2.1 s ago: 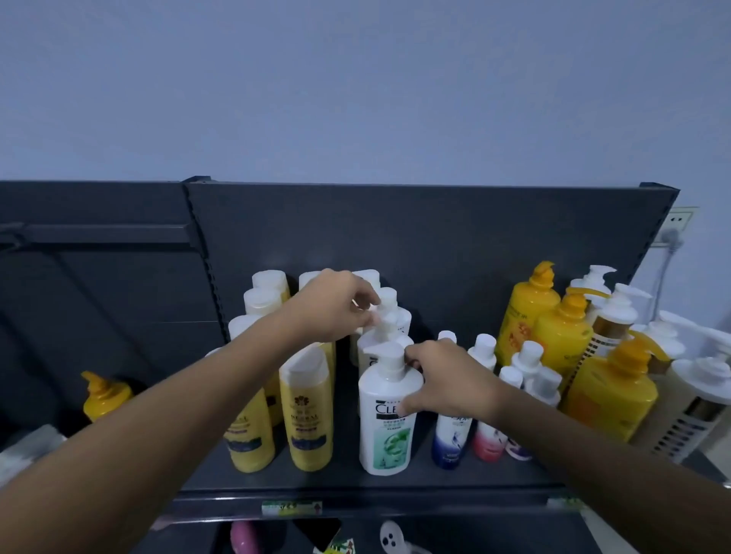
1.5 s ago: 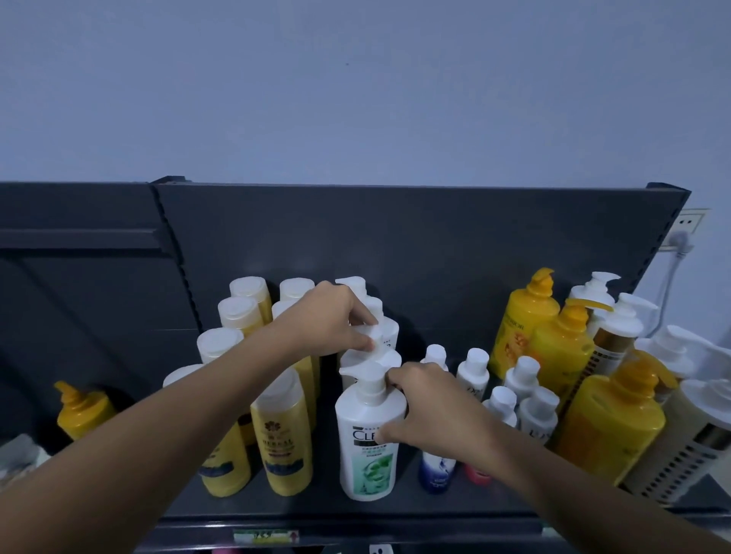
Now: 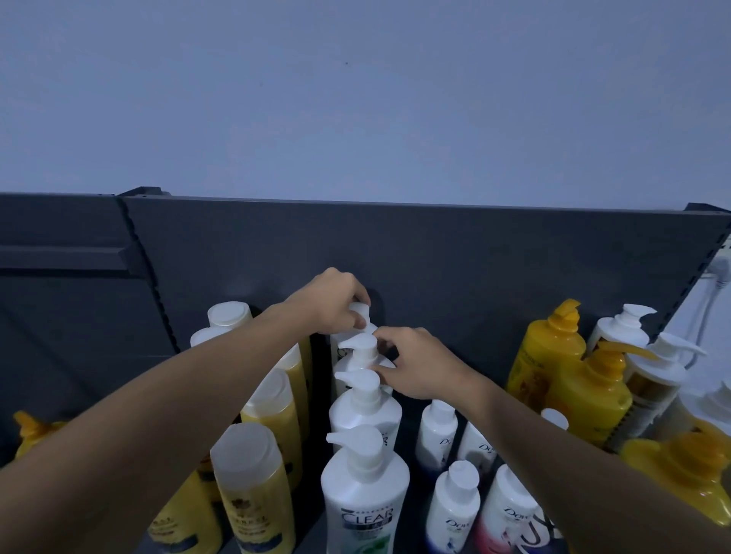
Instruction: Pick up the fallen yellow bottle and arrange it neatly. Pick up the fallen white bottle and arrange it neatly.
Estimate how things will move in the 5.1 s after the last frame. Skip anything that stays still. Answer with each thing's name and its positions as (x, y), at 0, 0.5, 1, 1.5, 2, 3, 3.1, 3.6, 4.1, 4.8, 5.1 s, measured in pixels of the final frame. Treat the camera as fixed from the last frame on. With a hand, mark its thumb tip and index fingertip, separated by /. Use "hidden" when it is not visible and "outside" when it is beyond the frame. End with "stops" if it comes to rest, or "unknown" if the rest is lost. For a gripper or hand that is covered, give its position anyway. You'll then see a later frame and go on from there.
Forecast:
white Clear pump bottle: (347, 337) (356, 330) (363, 335) stops
white and blue Dove bottle: (453, 509) (453, 509) (453, 509) (453, 509) (443, 515) (444, 494) stops
white and pink Dove bottle: (504, 512) (504, 512) (504, 512) (504, 512) (548, 553) outside stops
small white Dove bottle: (436, 436) (436, 436) (436, 436) (436, 436) (436, 436) (436, 436) (456, 438) (448, 434) (442, 432) (437, 428) (437, 428)
small white Dove bottle: (476, 448) (476, 448) (476, 448) (476, 448) (476, 448) (476, 448) (494, 432) (491, 431) (489, 431) (488, 426) (488, 424)
small white Lux bottle: (539, 525) (539, 525) (539, 525) (539, 525) (539, 525) (539, 525) (539, 525) (539, 525) (539, 525) (558, 515) (551, 512)
small white Lux bottle: (543, 441) (543, 441) (543, 441) (543, 441) (543, 441) (543, 441) (543, 441) (543, 441) (543, 441) (559, 436) (554, 430)
left hand: (363, 318)/(367, 303) (371, 318)/(371, 305) (356, 315)/(366, 299) (490, 428)/(480, 411) (482, 491)/(474, 461) (469, 402)/(457, 380) (463, 415)/(453, 385) (447, 410)/(456, 394) (436, 409)/(452, 393) (622, 496)/(591, 457) (604, 471)/(573, 441)
right hand: (373, 366)/(373, 359) (373, 363)/(370, 353) (407, 362)/(411, 325) (526, 468)/(514, 424) (520, 485)/(500, 452) (501, 404)/(490, 376) (496, 419)/(483, 385) (498, 424)/(484, 397) (498, 427)/(478, 390) (565, 413)/(549, 404) (551, 412)/(540, 397)

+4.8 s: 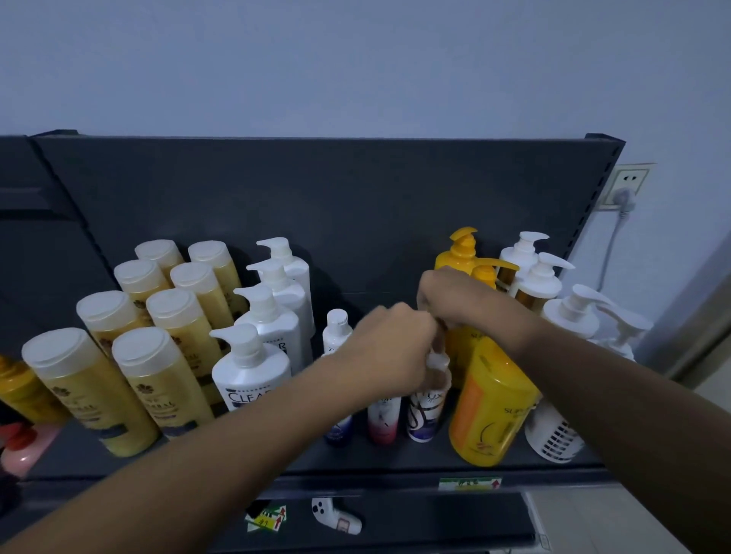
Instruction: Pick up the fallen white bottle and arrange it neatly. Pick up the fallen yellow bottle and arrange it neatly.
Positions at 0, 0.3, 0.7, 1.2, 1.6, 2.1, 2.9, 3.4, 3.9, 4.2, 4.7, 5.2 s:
small white Lux bottle: (427, 400) (428, 400) (431, 400) (533, 380) stops
large yellow pump bottle: (491, 402) (491, 402) (491, 402) (491, 402) (496, 399) (500, 391) (510, 388) (520, 379) stops
large yellow pump bottle: (466, 340) (466, 340) (466, 340) (466, 340) (518, 307) (515, 302) (500, 302) (525, 295) stops
white and gold pump bottle: (565, 417) (565, 417) (565, 417) (565, 417) (565, 417) (565, 417) (565, 417) (565, 417) (612, 394) (600, 389) (590, 384) (571, 393)
left hand: (451, 370)/(441, 346) (449, 356)/(435, 338) (448, 357)/(431, 344) (494, 384)/(458, 329) (535, 408)/(490, 343) (537, 393)/(492, 341) (534, 388)/(493, 322) (712, 379)/(619, 299) (651, 388)/(600, 334) (641, 379)/(597, 339) (637, 371)/(595, 329) (621, 332)/(605, 317)
right hand: (440, 320)/(432, 315) (431, 320)/(428, 310) (427, 321)/(424, 309) (501, 279)/(501, 263) (477, 284)/(475, 252) (476, 283)/(469, 259) (475, 284)/(468, 251) (590, 288)/(592, 283) (583, 302)/(577, 298) (580, 294)/(568, 292) (570, 296)/(565, 295) (546, 267)/(546, 259)

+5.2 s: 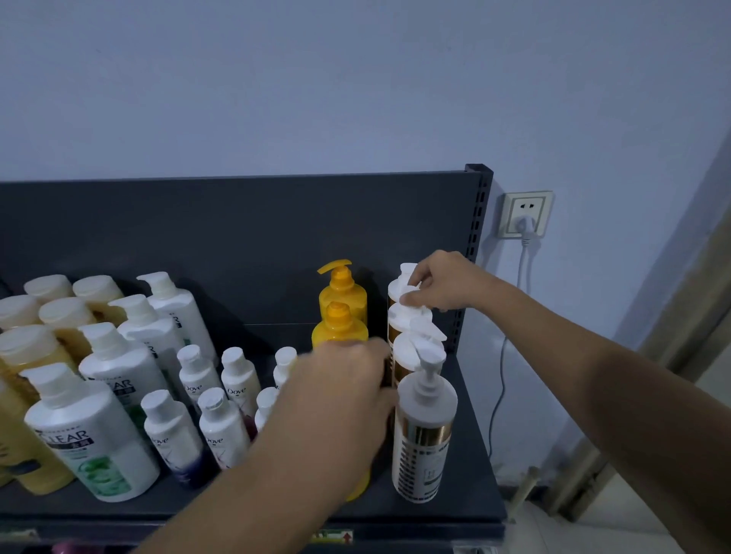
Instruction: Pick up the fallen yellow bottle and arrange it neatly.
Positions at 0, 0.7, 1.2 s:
left hand: (399, 378)/(391, 361) (352, 327)/(353, 293) (349, 322)/(353, 288)
right hand: (401, 301)/(411, 292) (409, 305)/(428, 304) (409, 307)/(430, 302)

